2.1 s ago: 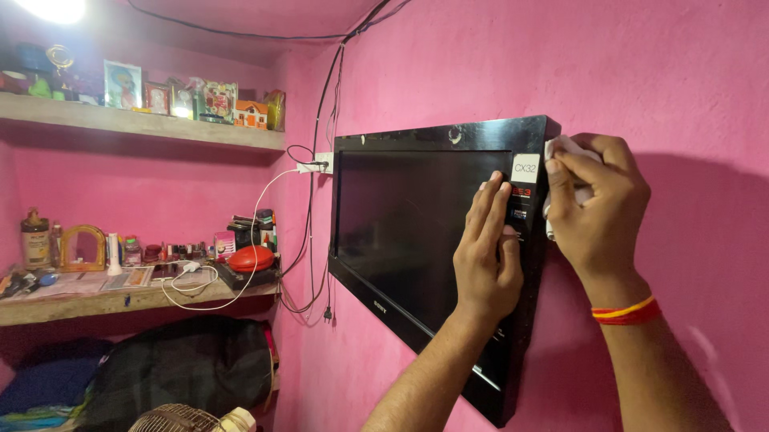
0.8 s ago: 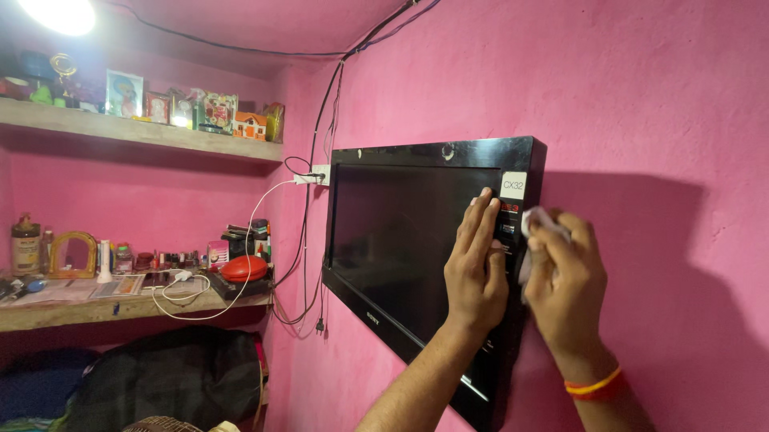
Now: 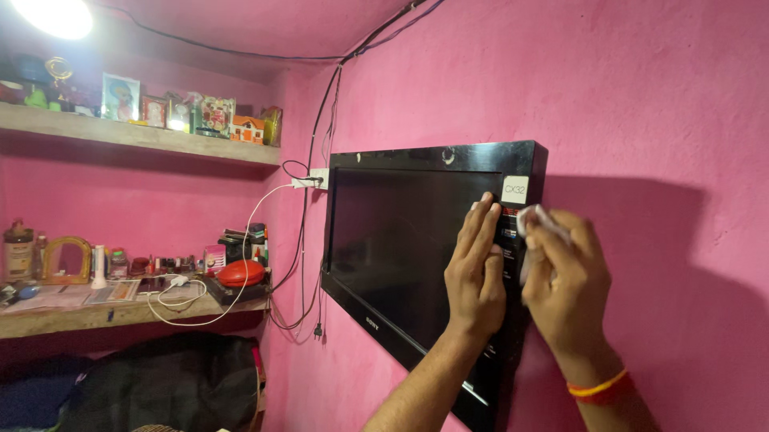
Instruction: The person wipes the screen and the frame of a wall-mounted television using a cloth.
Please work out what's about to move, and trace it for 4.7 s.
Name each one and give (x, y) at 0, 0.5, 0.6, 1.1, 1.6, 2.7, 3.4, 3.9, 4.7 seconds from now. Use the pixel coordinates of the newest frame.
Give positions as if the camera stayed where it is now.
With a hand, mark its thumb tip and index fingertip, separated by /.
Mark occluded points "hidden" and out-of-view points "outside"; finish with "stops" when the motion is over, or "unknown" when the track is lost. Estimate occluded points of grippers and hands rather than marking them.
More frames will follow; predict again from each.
white cloth: (535, 233) (539, 220) (542, 198) (532, 283) (549, 215) (541, 262) (538, 308) (532, 311) (541, 273)
left hand: (491, 252)/(495, 206) (491, 251)/(496, 205) (491, 251)/(496, 205) (491, 252)/(499, 205) (492, 254)/(498, 205) (497, 286)/(492, 242) (498, 287)/(492, 248) stops
right hand: (530, 230)/(530, 214) (534, 214)/(534, 197) (539, 188)/(537, 175) (528, 276)/(526, 256) (555, 206)/(546, 186) (546, 253)/(536, 231) (528, 302)/(527, 279) (526, 305)/(524, 280) (555, 266)/(543, 243)

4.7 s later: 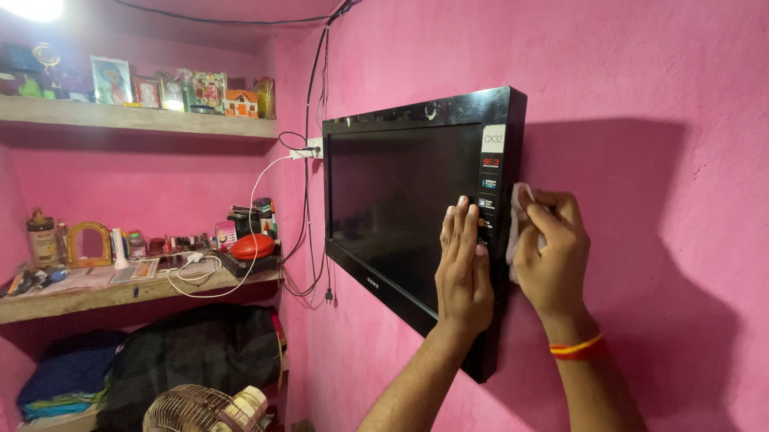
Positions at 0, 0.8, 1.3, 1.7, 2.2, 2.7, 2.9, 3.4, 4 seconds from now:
white cloth: (520, 223) (520, 251) (515, 220) (503, 310) (516, 230) (504, 323) (510, 295) (512, 247) (506, 288)
right hand: (534, 215)/(521, 193) (515, 240)/(512, 220) (515, 215)/(513, 200) (495, 304)/(495, 283) (511, 219)/(509, 203) (497, 312)/(497, 293) (507, 283)/(505, 263) (519, 234)/(513, 218) (504, 278)/(506, 262)

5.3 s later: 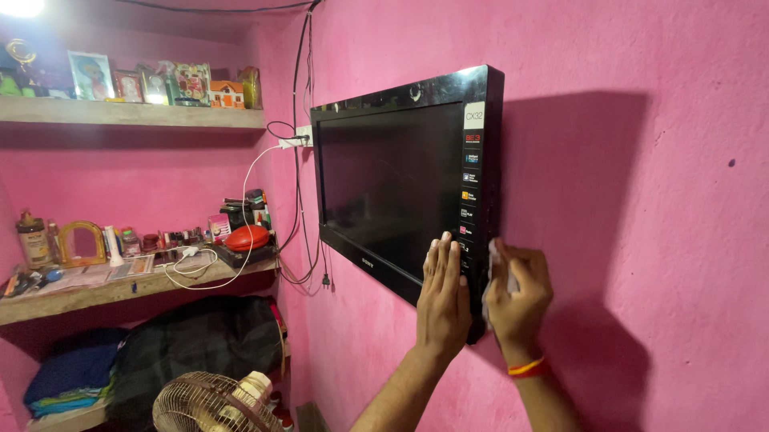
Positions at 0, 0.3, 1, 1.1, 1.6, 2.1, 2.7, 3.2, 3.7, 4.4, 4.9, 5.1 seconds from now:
white cloth: (497, 276) (496, 263) (481, 306) (482, 305) (478, 335) (476, 329) (479, 305) (483, 316) (481, 318) (480, 328) (472, 351) (473, 316)
left hand: (460, 275)/(452, 242) (459, 277)/(452, 244) (455, 276)/(452, 246) (460, 280)/(455, 252) (454, 281)/(447, 270) (452, 296)/(447, 272) (456, 295)/(453, 268) (456, 297)/(452, 267) (457, 299)/(454, 270) (451, 303)/(458, 270) (447, 307)/(450, 287) (455, 309)/(452, 293)
right hand: (496, 250)/(496, 239) (496, 243)/(494, 231) (478, 288)/(479, 277) (479, 289)/(478, 278) (470, 318)/(471, 306) (469, 312)/(469, 303) (476, 287)/(476, 280) (483, 291)/(485, 285) (480, 301)/(482, 298) (480, 304)/(480, 298) (467, 331)/(469, 325) (473, 302)/(473, 293)

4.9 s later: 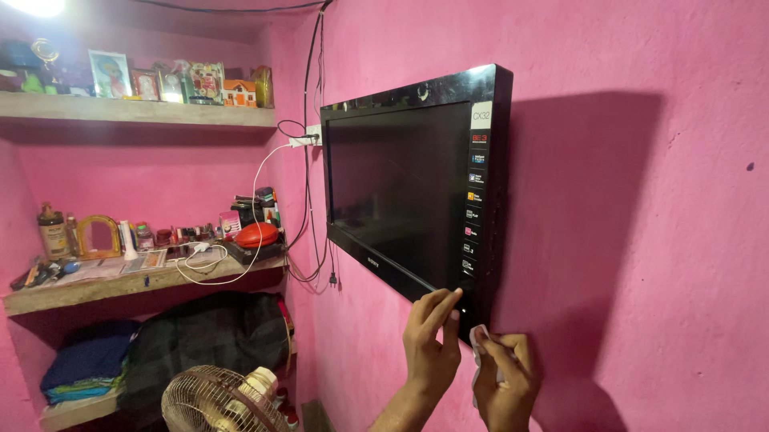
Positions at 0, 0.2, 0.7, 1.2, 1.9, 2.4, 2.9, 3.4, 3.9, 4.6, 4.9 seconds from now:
white cloth: (481, 356) (482, 321) (479, 356) (484, 334) (514, 289) (507, 227) (501, 207) (499, 196) (497, 179) (498, 217) (496, 184)
left hand: (456, 311)/(458, 291) (464, 313)/(460, 296) (468, 318)/(458, 297) (467, 320)/(456, 300) (461, 254)/(463, 239) (486, 201)/(469, 156) (483, 189)/(463, 140) (487, 160)/(463, 111) (482, 148)/(459, 102) (481, 157)/(457, 110) (479, 158)/(458, 110)
right hand: (476, 336)/(478, 330) (482, 306)/(482, 298) (478, 335)/(479, 329) (491, 312)/(487, 301) (525, 261)/(526, 248) (511, 204)/(514, 199) (504, 180)/(510, 169) (496, 156)/(495, 148) (492, 138)/(497, 127) (487, 169)/(487, 158) (490, 137)/(489, 122)

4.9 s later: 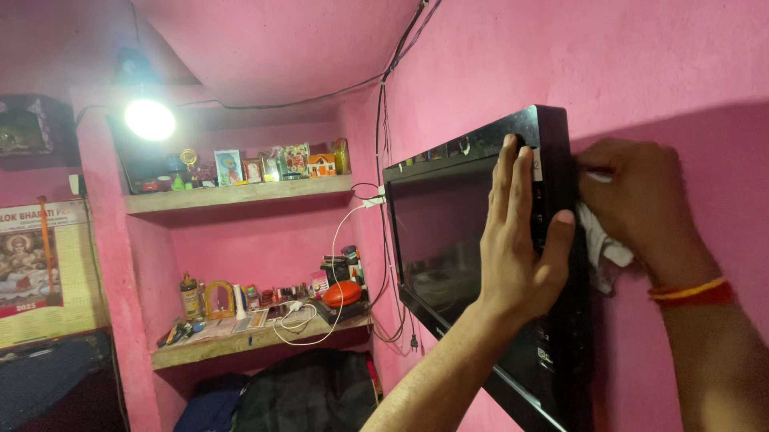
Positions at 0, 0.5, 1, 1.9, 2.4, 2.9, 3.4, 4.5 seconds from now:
white cloth: (598, 240) (622, 290) (613, 235) (609, 261) (616, 298) (622, 305) (616, 316) (632, 315)
left hand: (562, 215)/(519, 154) (553, 202)/(513, 144) (558, 209)/(521, 144) (574, 231)/(516, 157) (584, 244)/(511, 170) (572, 257)/(521, 183) (567, 257)/(520, 189) (586, 281)/(534, 202)
right hand: (579, 177)/(575, 157) (589, 225)/(584, 211) (592, 164)/(577, 150) (582, 185)/(570, 168) (586, 224)/(579, 210) (590, 229)/(584, 218) (582, 254)/(568, 235) (592, 243)/(580, 226)

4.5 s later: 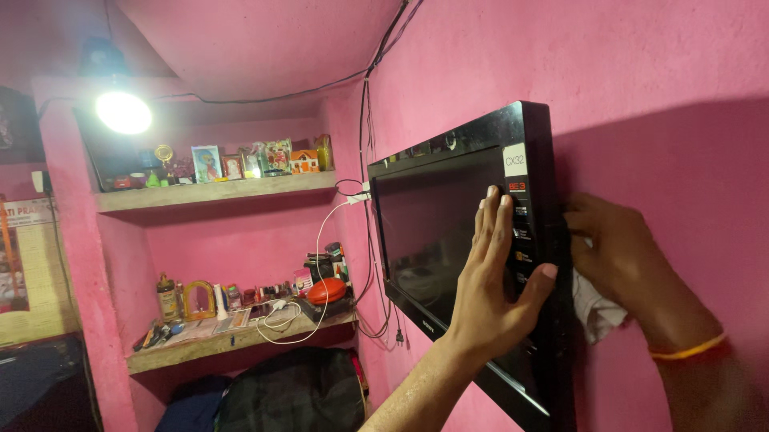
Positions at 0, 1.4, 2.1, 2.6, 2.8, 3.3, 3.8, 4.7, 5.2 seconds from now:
white cloth: (594, 302) (589, 282) (589, 273) (591, 300) (586, 273) (587, 331) (586, 302) (587, 353) (588, 323)
left hand: (550, 272)/(501, 198) (548, 279)/(496, 205) (552, 286)/(498, 209) (550, 285)/(498, 206) (547, 287)/(497, 206) (542, 292)/(497, 221) (545, 305)/(501, 234) stops
right hand: (558, 236)/(547, 221) (553, 213)/(548, 196) (561, 191)/(550, 179) (553, 230)/(550, 217) (557, 201)/(544, 187) (555, 268)/(544, 249) (562, 228)/(556, 214) (568, 298)/(561, 286) (568, 263)/(552, 248)

